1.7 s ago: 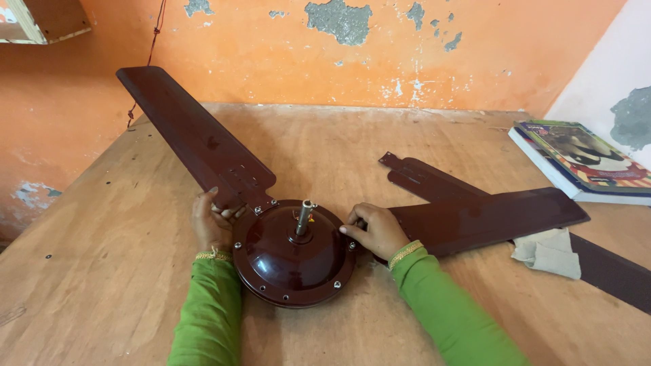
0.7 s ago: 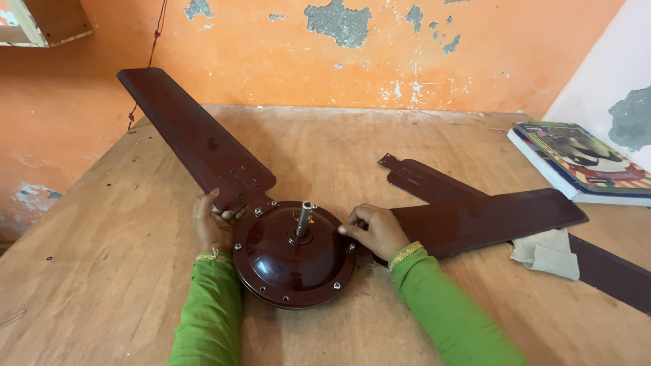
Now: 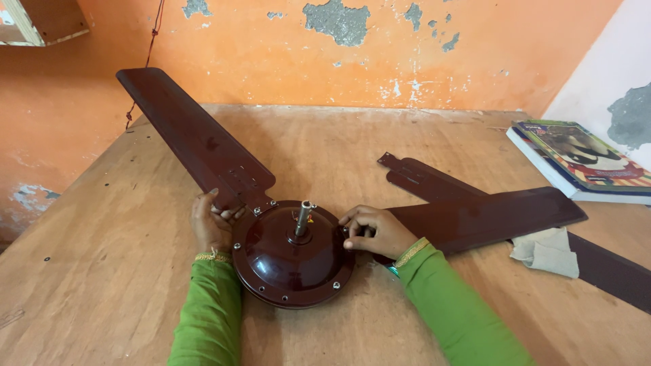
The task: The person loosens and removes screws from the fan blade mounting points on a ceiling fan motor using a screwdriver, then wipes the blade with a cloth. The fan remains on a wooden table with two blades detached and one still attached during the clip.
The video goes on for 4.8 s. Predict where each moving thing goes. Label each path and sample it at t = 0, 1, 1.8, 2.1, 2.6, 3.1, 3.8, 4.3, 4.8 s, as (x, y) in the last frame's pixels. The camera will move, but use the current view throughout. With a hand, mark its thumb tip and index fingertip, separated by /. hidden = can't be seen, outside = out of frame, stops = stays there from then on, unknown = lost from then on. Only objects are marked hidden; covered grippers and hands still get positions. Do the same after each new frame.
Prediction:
green-handled screwdriver: (393, 270) (393, 270) (393, 270) (393, 270) (393, 270) (396, 273) (401, 275) (389, 278) (395, 209)
right hand: (346, 246)/(355, 241) (349, 241)/(349, 236) (344, 228)/(348, 226) (345, 229)/(345, 224) (346, 231)/(345, 228) (346, 230)/(348, 228) (407, 278)/(410, 270) (413, 293)/(400, 271) (397, 210)/(396, 196)

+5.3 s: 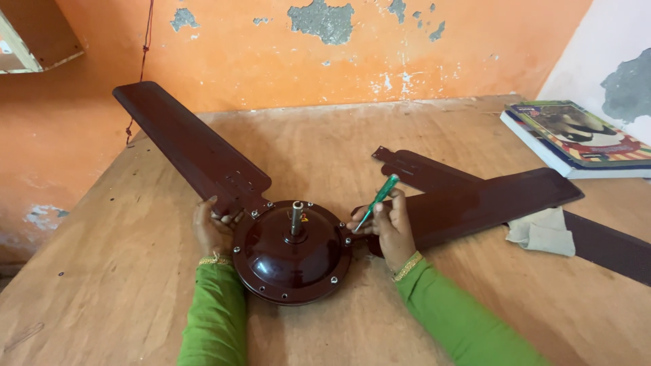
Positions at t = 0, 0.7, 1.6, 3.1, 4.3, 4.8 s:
green-handled screwdriver: (375, 203) (362, 211) stops
right hand: (378, 203)/(376, 195) (360, 214)/(363, 208) (349, 222)/(356, 216) (359, 213)/(357, 207) (352, 216)/(351, 210) (358, 214)/(351, 209)

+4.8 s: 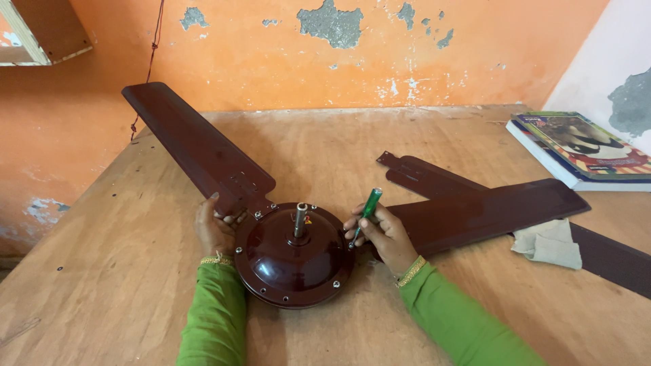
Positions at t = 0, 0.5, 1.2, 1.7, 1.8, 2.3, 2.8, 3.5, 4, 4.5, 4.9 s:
green-handled screwdriver: (366, 215) (368, 215) (366, 217) (366, 215) (370, 213) (370, 211) (367, 212) (364, 210) (363, 208) (368, 203) (363, 201)
left hand: (214, 196)/(215, 196) (214, 196)/(215, 199) (214, 196)/(216, 196) (214, 196)/(216, 197) (214, 197)/(215, 198) (214, 196)/(216, 196) (215, 196)/(216, 197) (223, 196)/(223, 198) (321, 180)/(315, 166) (371, 204)/(369, 192) (368, 203)/(365, 189)
right hand: (362, 219)/(355, 213) (367, 217)/(363, 188) (359, 222)/(362, 212) (355, 220)/(361, 214) (362, 215)/(363, 209) (365, 214)/(371, 186) (359, 216)/(364, 201) (355, 215)/(357, 207) (359, 216)/(351, 206) (361, 221)/(354, 209) (357, 223)/(354, 212)

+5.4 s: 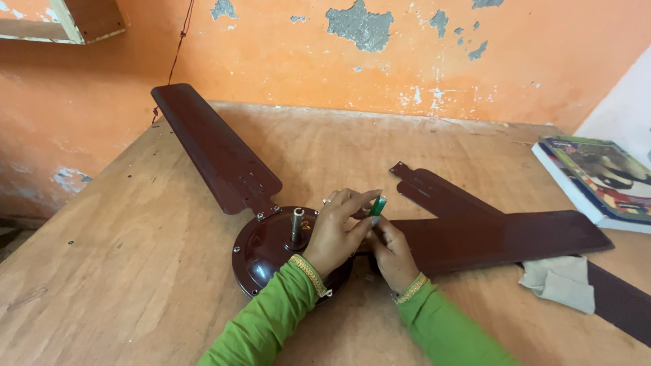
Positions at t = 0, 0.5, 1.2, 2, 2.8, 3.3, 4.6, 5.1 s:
right hand: (367, 231)/(360, 212) (368, 232)/(359, 212) (369, 230)/(357, 216) (362, 234)/(361, 211) (370, 229)/(357, 220) (372, 227)/(357, 220) (361, 241)/(354, 234) (360, 236)/(356, 228)

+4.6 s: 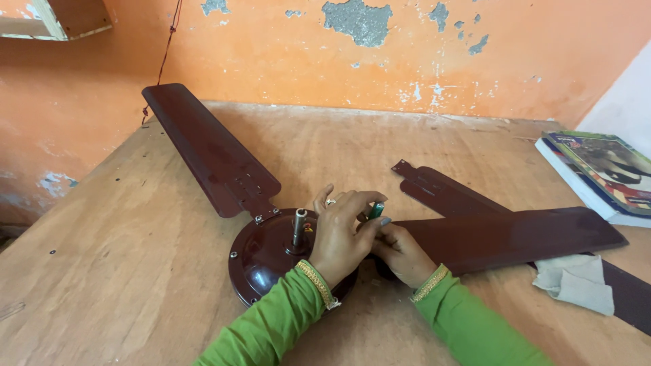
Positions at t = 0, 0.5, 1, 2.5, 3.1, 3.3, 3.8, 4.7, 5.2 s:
green-handled screwdriver: (373, 218) (371, 215) (389, 209) (367, 201) (374, 197) (378, 203) (366, 199) stops
left hand: (382, 220)/(382, 202) (379, 217)/(382, 199) (373, 207)/(363, 174) (383, 192)/(373, 186) (381, 194)/(386, 182) (383, 201)/(392, 187) (372, 189)/(376, 175) (373, 192)/(380, 182) (379, 198)/(376, 181)
right hand: (367, 244)/(359, 236) (366, 238)/(361, 230) (381, 218)/(374, 209) (367, 226)/(363, 207) (367, 226)/(362, 209) (369, 227)/(368, 212) (363, 222)/(355, 210) stops

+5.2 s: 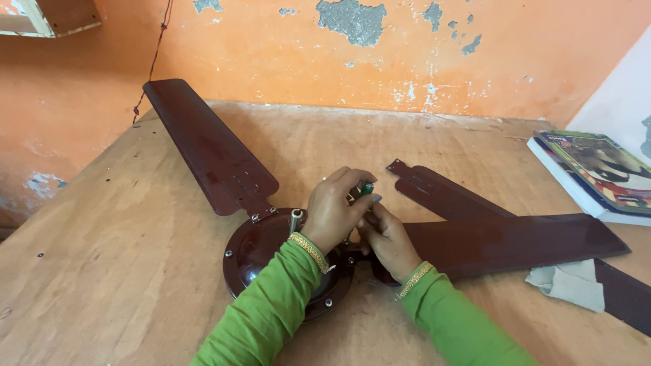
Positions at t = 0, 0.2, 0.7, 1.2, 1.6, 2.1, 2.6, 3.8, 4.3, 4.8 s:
green-handled screwdriver: (361, 203) (365, 207) (365, 206) (364, 209) (364, 211) (364, 206) (363, 206) (372, 223) (371, 221) (361, 221)
left hand: (374, 197)/(371, 180) (374, 198)/(380, 182) (373, 201)/(381, 186) (370, 198)/(381, 184) (373, 199)/(384, 189) (378, 203)/(382, 184) (377, 201)/(376, 191) (391, 214)/(387, 199) (385, 212)/(380, 202) (381, 202)/(374, 194)
right hand: (359, 221)/(353, 209) (358, 219)/(353, 219) (358, 221)/(358, 217) (358, 218)/(354, 224) (357, 221)/(357, 221) (357, 222)/(350, 220) (356, 225)/(349, 220) (369, 238)/(358, 243) (366, 237)/(356, 243) (353, 232)/(348, 226)

